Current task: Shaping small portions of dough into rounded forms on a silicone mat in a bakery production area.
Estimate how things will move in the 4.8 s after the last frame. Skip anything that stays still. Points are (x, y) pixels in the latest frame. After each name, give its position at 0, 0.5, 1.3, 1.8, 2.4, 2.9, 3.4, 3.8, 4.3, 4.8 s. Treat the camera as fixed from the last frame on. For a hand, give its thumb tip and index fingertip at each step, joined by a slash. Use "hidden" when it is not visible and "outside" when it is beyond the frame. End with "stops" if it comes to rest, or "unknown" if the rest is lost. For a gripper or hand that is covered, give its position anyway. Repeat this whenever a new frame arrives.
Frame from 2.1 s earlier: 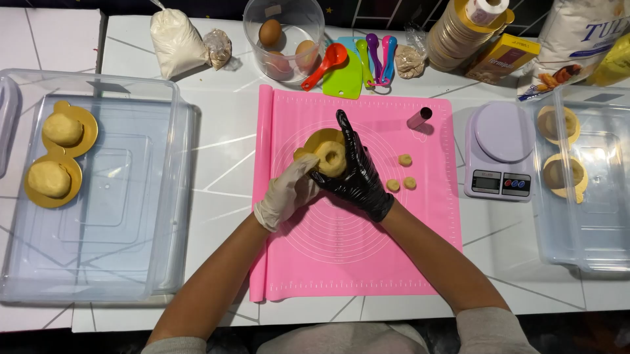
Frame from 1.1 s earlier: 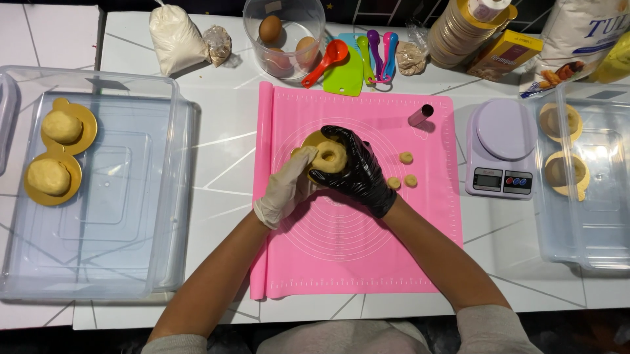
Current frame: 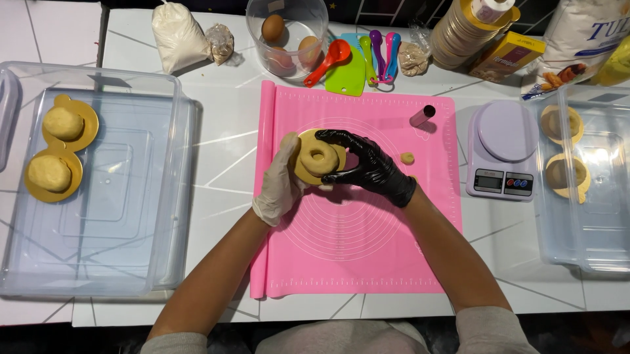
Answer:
dough ring: (319, 157) (319, 160) (307, 136) (332, 164) (354, 168) (356, 192) (359, 186) (405, 174) outside (619, 231)
round gold cake board: (317, 161) (320, 165) (301, 136) (326, 165) (346, 164) (348, 190) (354, 186) (400, 172) outside (614, 230)
left hand: (299, 127)/(316, 138) (299, 143)/(308, 139) (292, 134)/(303, 131) (309, 123)/(337, 153) (347, 171)/(351, 146) (348, 164)/(348, 167) (333, 158)/(343, 180) (343, 164)/(346, 163) (324, 178)/(323, 172) (315, 179)/(314, 169)
right hand: (317, 178)/(319, 137) (325, 162)/(321, 142) (312, 168)/(320, 122) (318, 188)/(318, 142) (336, 168)/(349, 141) (342, 209)/(348, 160) (378, 166)/(373, 155) (422, 159)/(418, 147) outside/(629, 123) (629, 214)/(613, 203)

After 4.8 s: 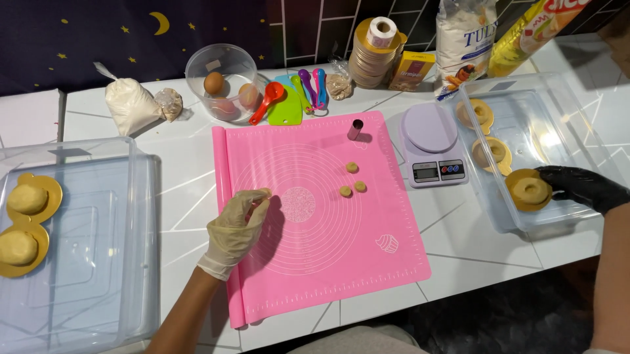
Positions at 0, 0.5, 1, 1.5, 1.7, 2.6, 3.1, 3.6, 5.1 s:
dough ring: (532, 190) (514, 200) stops
round gold cake board: (528, 190) (510, 200) stops
dough ball: (17, 247) (17, 247) (17, 247) (17, 247) (17, 247) (13, 244) (10, 241) (178, 196) (270, 159)
round gold cake board: (23, 251) (23, 251) (23, 251) (23, 251) (23, 251) (22, 244) (20, 242) (183, 196) (271, 162)
left hand: (266, 202)/(263, 193) (258, 215)/(259, 206) (261, 236)/(256, 213) (76, 245)/(30, 225) (38, 256)/outside (49, 249)/outside (45, 250)/outside (199, 224)/(137, 154) (247, 164)/(247, 158)
right hand: (548, 177)/(536, 170) (524, 177)/(526, 175) (407, 185)/(401, 179) (331, 222)/(336, 219) (329, 222)/(337, 226) (328, 223)/(338, 227) (330, 220)/(340, 227) (311, 206)/(301, 204) (350, 185)/(345, 162)

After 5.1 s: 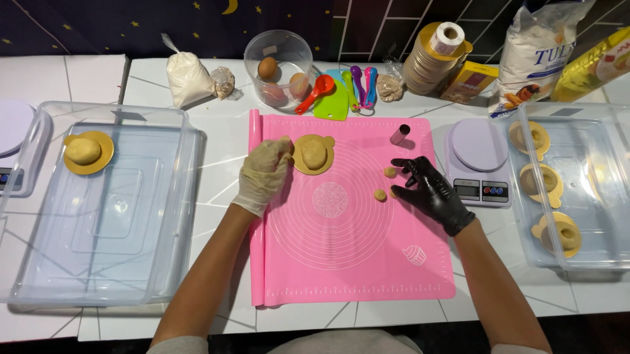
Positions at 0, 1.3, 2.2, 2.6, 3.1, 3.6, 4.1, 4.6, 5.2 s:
dough ball: (313, 152) (313, 152) (313, 152) (313, 152) (311, 150) (326, 141) (356, 179) (351, 176) (368, 182)
three small dough pieces: (388, 187) (369, 155) (366, 141) stops
left hand: (289, 154)/(290, 148) (283, 150)/(284, 140) (281, 153)/(284, 143) (292, 150)/(292, 152) (294, 162)/(295, 150) (294, 161)/(296, 150) (293, 160)/(296, 149) (299, 155)/(300, 143) (298, 168)/(308, 166)
right hand: (389, 191)/(388, 168) (369, 159)/(366, 151) (383, 153)/(373, 139) (345, 167)/(342, 150) (303, 164)/(302, 140) (326, 134)/(324, 133) (354, 155)/(346, 168) (356, 154)/(343, 162) (365, 156)/(355, 169)

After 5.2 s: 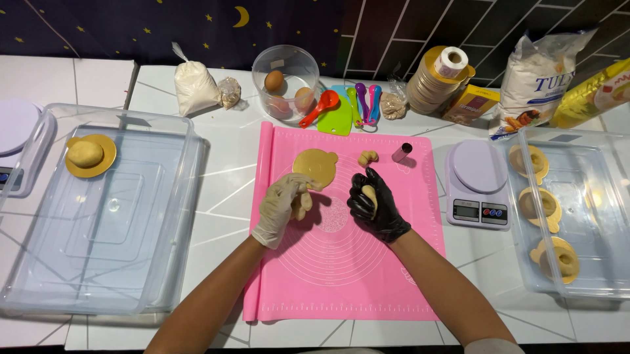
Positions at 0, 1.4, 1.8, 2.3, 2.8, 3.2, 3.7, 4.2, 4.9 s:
dough ball: (369, 198) (365, 196) (352, 192) (355, 199) (352, 195) (363, 202) (351, 187) (366, 196) (352, 188)
right hand: (367, 172)/(357, 184) (361, 177)/(350, 171) (363, 176)/(342, 170) (356, 180)/(345, 173) (353, 174)/(338, 168) (358, 177)/(340, 176) (354, 175)/(337, 171) (360, 174)/(343, 181) (359, 177)/(339, 188)

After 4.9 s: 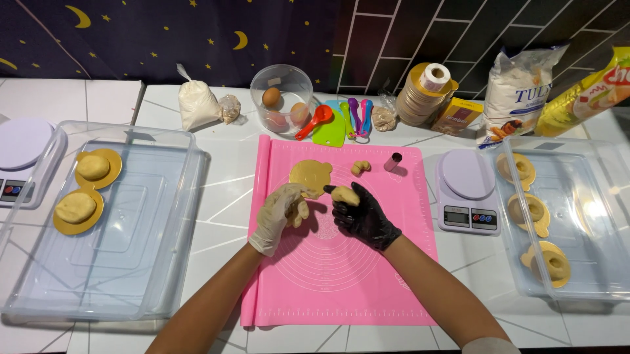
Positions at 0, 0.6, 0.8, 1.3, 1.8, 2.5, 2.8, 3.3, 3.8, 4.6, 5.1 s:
dough ball: (345, 196) (362, 203) (343, 201) (355, 205) (357, 200) (352, 193) (351, 207) (346, 202) (359, 201) (347, 203) (358, 207)
left hand: (296, 191)/(309, 190) (296, 190)/(309, 188) (297, 190)/(310, 188) (298, 191)/(312, 190) (306, 187)/(318, 188) (311, 188)/(318, 192) stops
right hand: (351, 184)/(333, 195) (357, 177)/(350, 198) (346, 185)/(336, 188) (348, 185)/(336, 181) (358, 177)/(340, 180) (352, 176)/(336, 180) (344, 189)/(333, 182) (346, 185)/(332, 180) (355, 177)/(341, 187) (347, 186)/(329, 178) (357, 181)/(339, 193)

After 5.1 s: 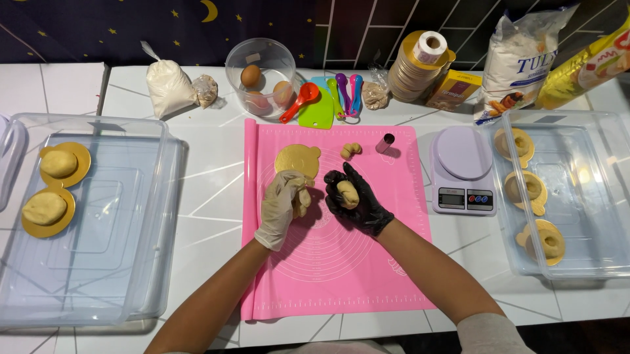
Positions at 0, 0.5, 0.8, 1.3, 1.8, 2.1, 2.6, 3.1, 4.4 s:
right hand: (345, 166)/(327, 180) (345, 163)/(330, 183) (345, 167)/(324, 177) (343, 163)/(323, 168) (343, 169)/(333, 179) (340, 162)/(320, 171) (357, 159)/(347, 190) (350, 162)/(337, 185) (340, 170)/(330, 177)

